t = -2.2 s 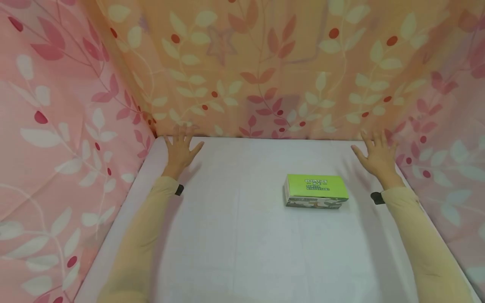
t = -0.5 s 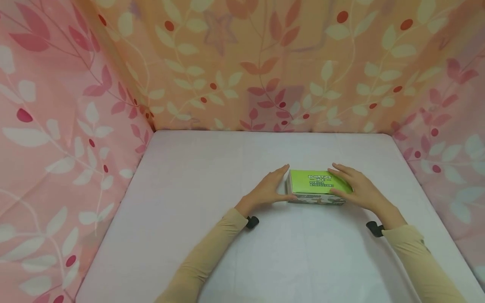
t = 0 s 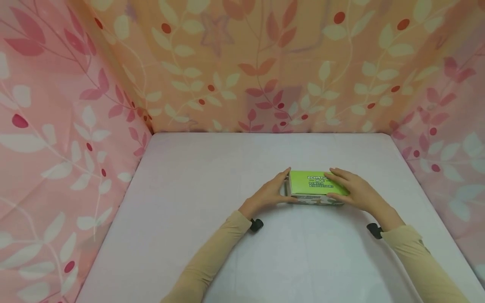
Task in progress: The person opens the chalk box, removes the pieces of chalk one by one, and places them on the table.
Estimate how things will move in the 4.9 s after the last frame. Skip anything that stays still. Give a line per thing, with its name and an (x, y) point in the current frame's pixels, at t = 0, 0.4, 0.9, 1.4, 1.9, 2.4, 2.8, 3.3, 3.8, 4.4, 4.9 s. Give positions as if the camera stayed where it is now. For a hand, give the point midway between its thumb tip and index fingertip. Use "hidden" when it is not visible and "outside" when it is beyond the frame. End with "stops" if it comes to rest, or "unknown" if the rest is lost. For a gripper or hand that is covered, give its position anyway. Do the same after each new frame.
right hand: (328, 187) (328, 188) (328, 186) (330, 184) (334, 170) (334, 158) (337, 148) (340, 143) (348, 155) (340, 179) (344, 179)

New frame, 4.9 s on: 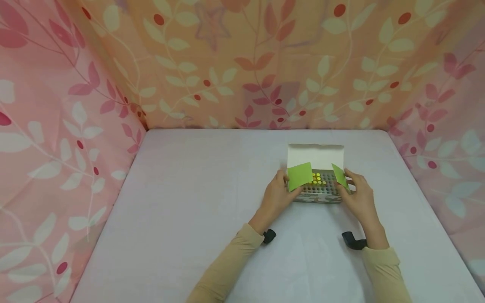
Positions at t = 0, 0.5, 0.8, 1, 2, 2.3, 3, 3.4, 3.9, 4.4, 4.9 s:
left hand: (296, 184) (291, 186) (287, 184) (285, 183) (283, 187) (282, 186) (261, 166) (285, 169) (306, 178) (322, 180) (324, 183)
right hand: (342, 177) (353, 181) (357, 182) stops

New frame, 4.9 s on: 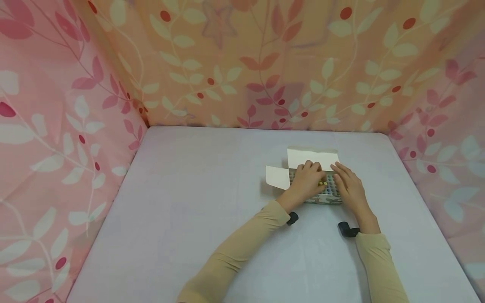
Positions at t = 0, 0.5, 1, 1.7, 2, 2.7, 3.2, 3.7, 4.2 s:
yellow chalk stick: hidden (323, 175) (322, 174) (285, 169) (266, 172) (249, 187) stops
left hand: (326, 185) (328, 179) (323, 168) (284, 162) (264, 163) (248, 174) stops

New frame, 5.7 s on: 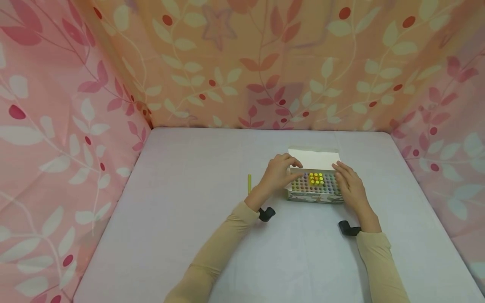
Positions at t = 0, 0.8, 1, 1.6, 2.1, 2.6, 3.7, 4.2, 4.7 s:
yellow chalk stick: hidden hidden hidden hidden (321, 174) (322, 170) (292, 162) (271, 164) (253, 173)
left hand: (302, 172) (322, 175) (322, 175) (323, 174) (324, 174) (323, 165) (291, 153) (270, 155) (251, 163)

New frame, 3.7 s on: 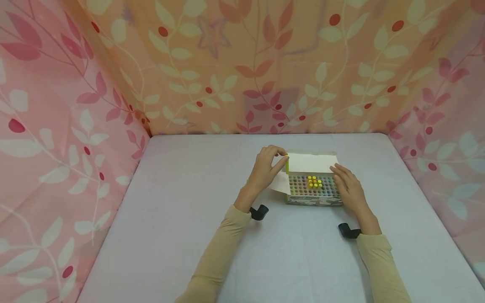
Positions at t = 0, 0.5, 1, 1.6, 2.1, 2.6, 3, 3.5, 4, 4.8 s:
yellow chalk stick: (287, 165) (267, 168) (249, 177) (244, 189) stops
left hand: (287, 157) (266, 159) (248, 167) (242, 178) (242, 178) (242, 180) (243, 179) (243, 178) (257, 165) (305, 175)

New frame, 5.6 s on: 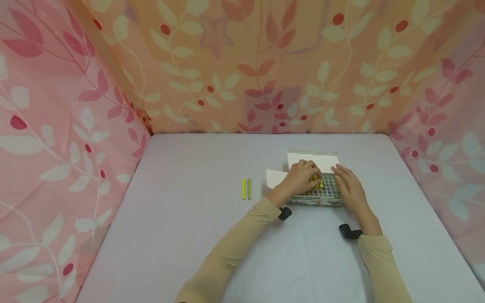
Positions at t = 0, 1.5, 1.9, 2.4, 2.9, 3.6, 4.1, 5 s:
yellow chalk stick: hidden hidden (322, 178) (319, 174) (306, 168) (268, 166) (249, 173) (237, 189)
left hand: (322, 180) (324, 179) (324, 175) (320, 167) (305, 161) (266, 159) (247, 165) (237, 177)

